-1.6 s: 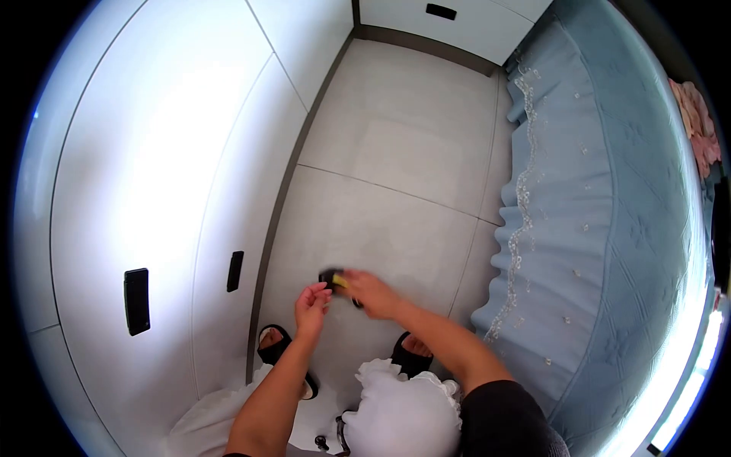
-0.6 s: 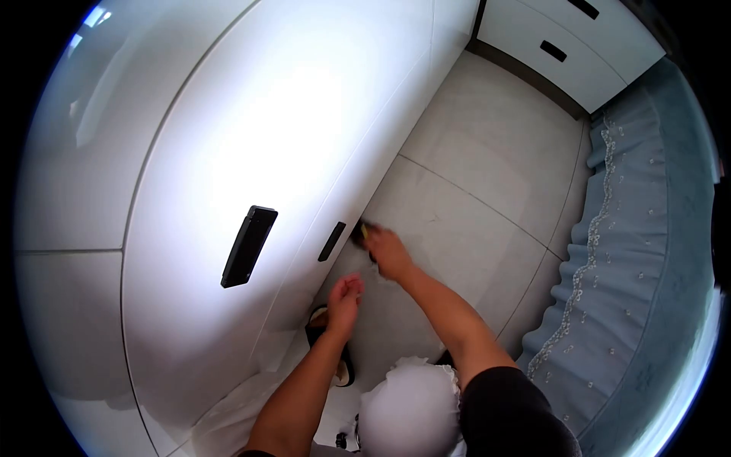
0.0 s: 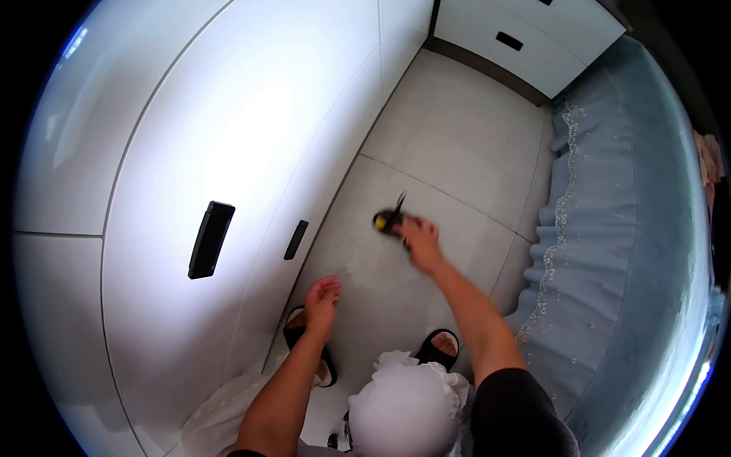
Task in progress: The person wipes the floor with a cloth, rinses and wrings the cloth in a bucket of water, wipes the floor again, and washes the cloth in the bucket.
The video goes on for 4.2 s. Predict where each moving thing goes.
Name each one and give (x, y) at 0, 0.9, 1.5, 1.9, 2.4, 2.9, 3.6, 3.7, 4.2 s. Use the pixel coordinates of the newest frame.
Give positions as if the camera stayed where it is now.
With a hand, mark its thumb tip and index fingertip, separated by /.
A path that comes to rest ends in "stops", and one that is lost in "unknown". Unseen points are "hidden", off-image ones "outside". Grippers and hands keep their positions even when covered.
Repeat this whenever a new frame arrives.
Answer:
dark gray and yellow cloth: (395, 224) (423, 295) (449, 310) (458, 278) (434, 261) (359, 310) (427, 283) (474, 255) (488, 264)
left hand: (333, 285)/(335, 279) (373, 309)/(376, 300) (378, 341)/(384, 334) (373, 328)/(378, 320) (344, 308)/(347, 301) (331, 303)/(334, 296) (385, 316)/(389, 309) (394, 316)/(398, 309) (405, 318)/(408, 310)
right hand: (413, 248)/(393, 231) (437, 320)/(423, 300) (447, 332)/(452, 306) (446, 297)/(456, 273) (430, 284)/(427, 263) (377, 317)/(357, 315) (440, 300)/(425, 289) (475, 281)/(469, 262) (485, 291)/(483, 271)

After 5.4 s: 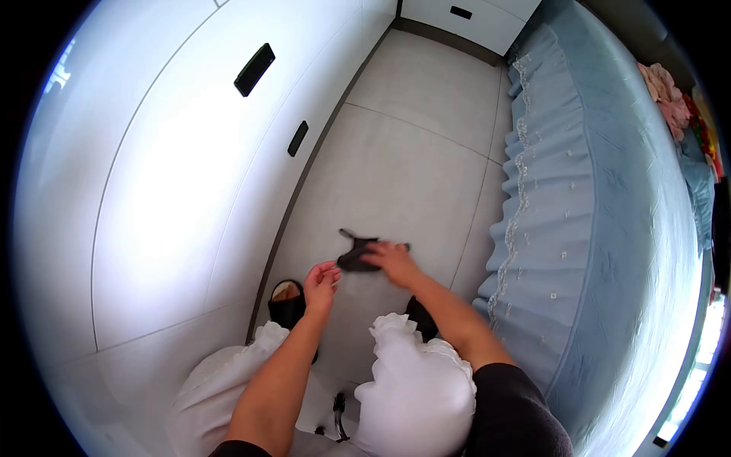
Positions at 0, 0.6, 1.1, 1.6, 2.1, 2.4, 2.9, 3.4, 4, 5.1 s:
dark gray and yellow cloth: (365, 254) (378, 269) (374, 262) (311, 255) (298, 233) (301, 247) (292, 252) (305, 226) (346, 249) (444, 289)
left hand: (332, 271)/(335, 264) (322, 307)/(327, 299) (325, 310)/(330, 303) (295, 289)/(299, 284) (282, 295)/(285, 289) (277, 292)/(280, 287) (286, 295)/(289, 290) (282, 300)/(284, 293) (290, 309)/(294, 303) (324, 319)/(330, 314)
right hand: (389, 265)/(368, 251) (398, 284)/(391, 265) (376, 287)/(372, 264) (329, 269)/(313, 258) (304, 254)/(292, 244) (316, 263)/(304, 251) (296, 275)/(285, 265) (306, 250)/(291, 235) (356, 270)/(333, 259) (434, 307)/(446, 288)

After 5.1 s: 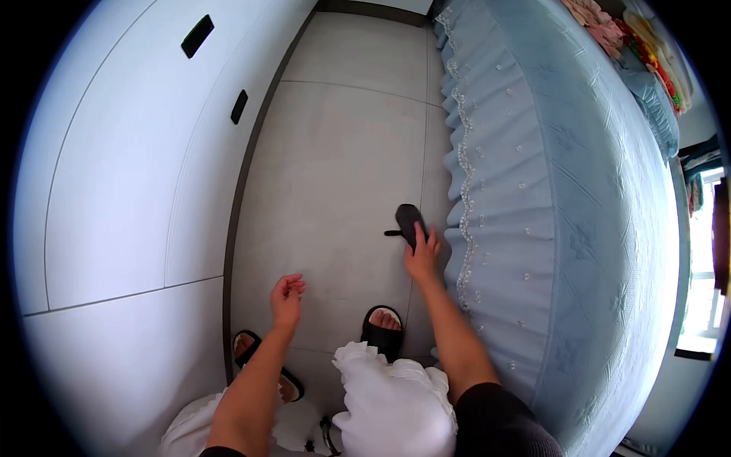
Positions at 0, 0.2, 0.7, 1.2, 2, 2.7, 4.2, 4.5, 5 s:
dark gray and yellow cloth: (411, 226) (402, 229) (400, 201) (308, 294) (367, 280) (400, 282) (330, 293) (350, 247) (387, 284)
left hand: (295, 285)/(300, 278) (296, 283)/(301, 276) (294, 279)/(299, 271) (275, 294)/(279, 286) (288, 338)/(293, 328) (307, 335)/(313, 327) (287, 317)/(290, 309) (283, 326)/(285, 319) (277, 341)/(280, 334)
right hand: (406, 248)/(413, 224) (391, 257)/(394, 229) (394, 220)/(398, 196) (325, 301)/(303, 300) (379, 291)/(373, 270) (394, 297)/(406, 274) (352, 294)/(332, 284) (351, 267)/(347, 243) (381, 300)/(380, 276)

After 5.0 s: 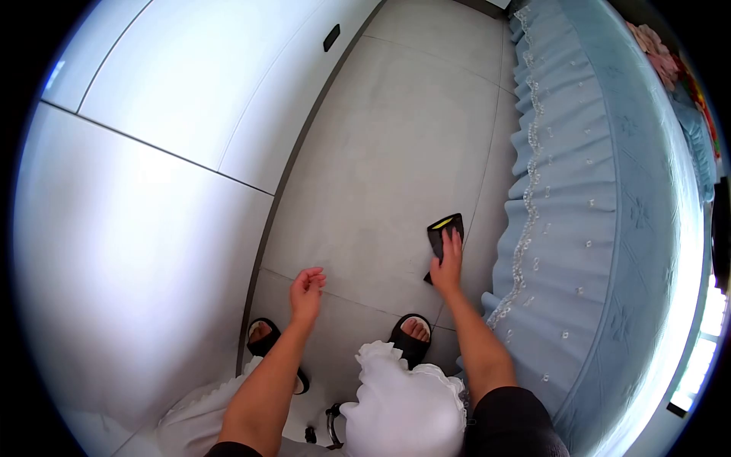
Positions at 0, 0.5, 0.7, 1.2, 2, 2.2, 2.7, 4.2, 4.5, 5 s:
dark gray and yellow cloth: (444, 240) (348, 251) (325, 249) (360, 228) (405, 192) (316, 272) (299, 236) (387, 297) (403, 321) (424, 281)
left hand: (317, 278)/(322, 271) (295, 283)/(300, 276) (302, 281)/(305, 274) (299, 279)/(302, 272) (302, 279)/(306, 273) (299, 275)/(303, 270) (286, 279)/(291, 272) (310, 336)/(314, 329) (333, 344)/(339, 337) (347, 328)/(353, 321)
right hand: (434, 257)/(440, 230) (348, 277)/(351, 231) (332, 273)/(323, 226) (358, 247)/(359, 224) (390, 207)/(397, 184) (331, 274)/(318, 264) (316, 245)/(305, 236) (399, 314)/(387, 294) (411, 337)/(404, 317) (422, 304)/(426, 285)

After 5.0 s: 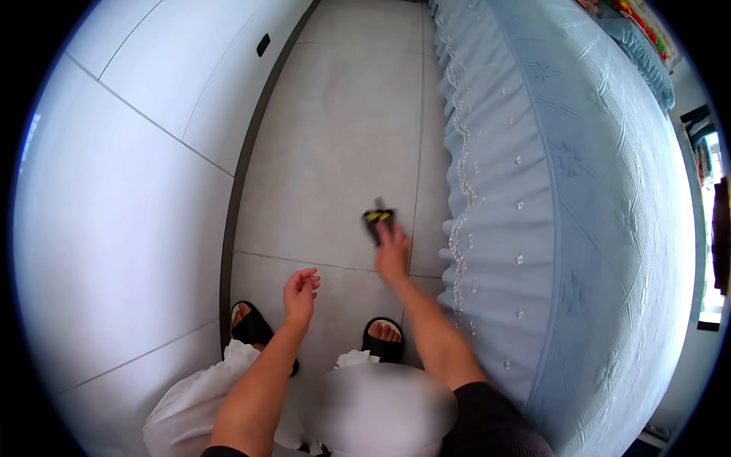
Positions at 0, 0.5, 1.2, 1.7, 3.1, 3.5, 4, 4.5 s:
dark gray and yellow cloth: (380, 226) (323, 226) (299, 259) (333, 281) (307, 313) (282, 280) (258, 269) (237, 322)
left hand: (311, 280)/(316, 272) (309, 263)/(313, 254) (269, 268)/(272, 260) (288, 308)/(291, 299) (271, 359)/(272, 351) (252, 351)/(253, 344) (246, 354)/(246, 347) (242, 359)/(240, 352)
right hand: (385, 251)/(384, 229) (350, 231)/(337, 217) (323, 255)/(305, 253) (360, 283)/(341, 276) (325, 327)/(313, 318) (293, 298)/(285, 288) (265, 291)/(257, 276) (251, 335)/(240, 326)

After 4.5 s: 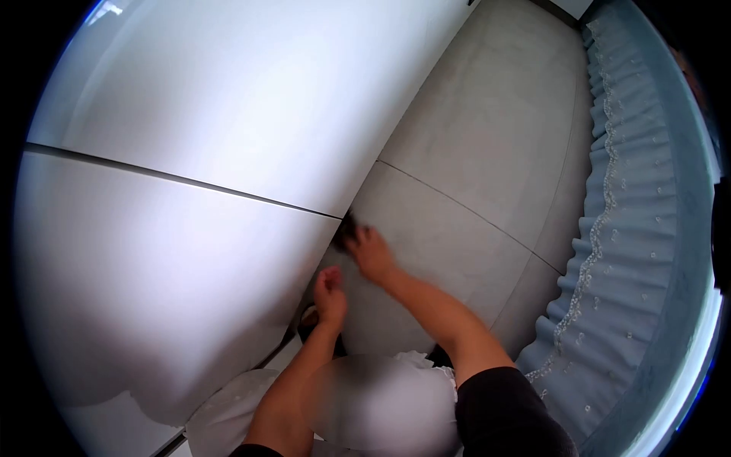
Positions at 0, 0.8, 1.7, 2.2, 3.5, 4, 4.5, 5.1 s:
dark gray and yellow cloth: (348, 234) (423, 220) (479, 211) (414, 258) (443, 323) (453, 306) (452, 335) (442, 350)
left hand: (335, 278)/(337, 269) (375, 274)/(379, 262) (379, 279)/(382, 265) (363, 277)/(366, 264) (379, 351)/(386, 340) (403, 354)/(410, 344) (410, 341)/(415, 332) (408, 344)/(413, 334)
right hand: (360, 254)/(350, 241) (438, 237)/(430, 226) (481, 236)/(480, 215) (435, 266)/(422, 262) (434, 350)/(438, 327) (456, 324)/(454, 305) (455, 350)/(458, 334) (448, 363)/(450, 349)

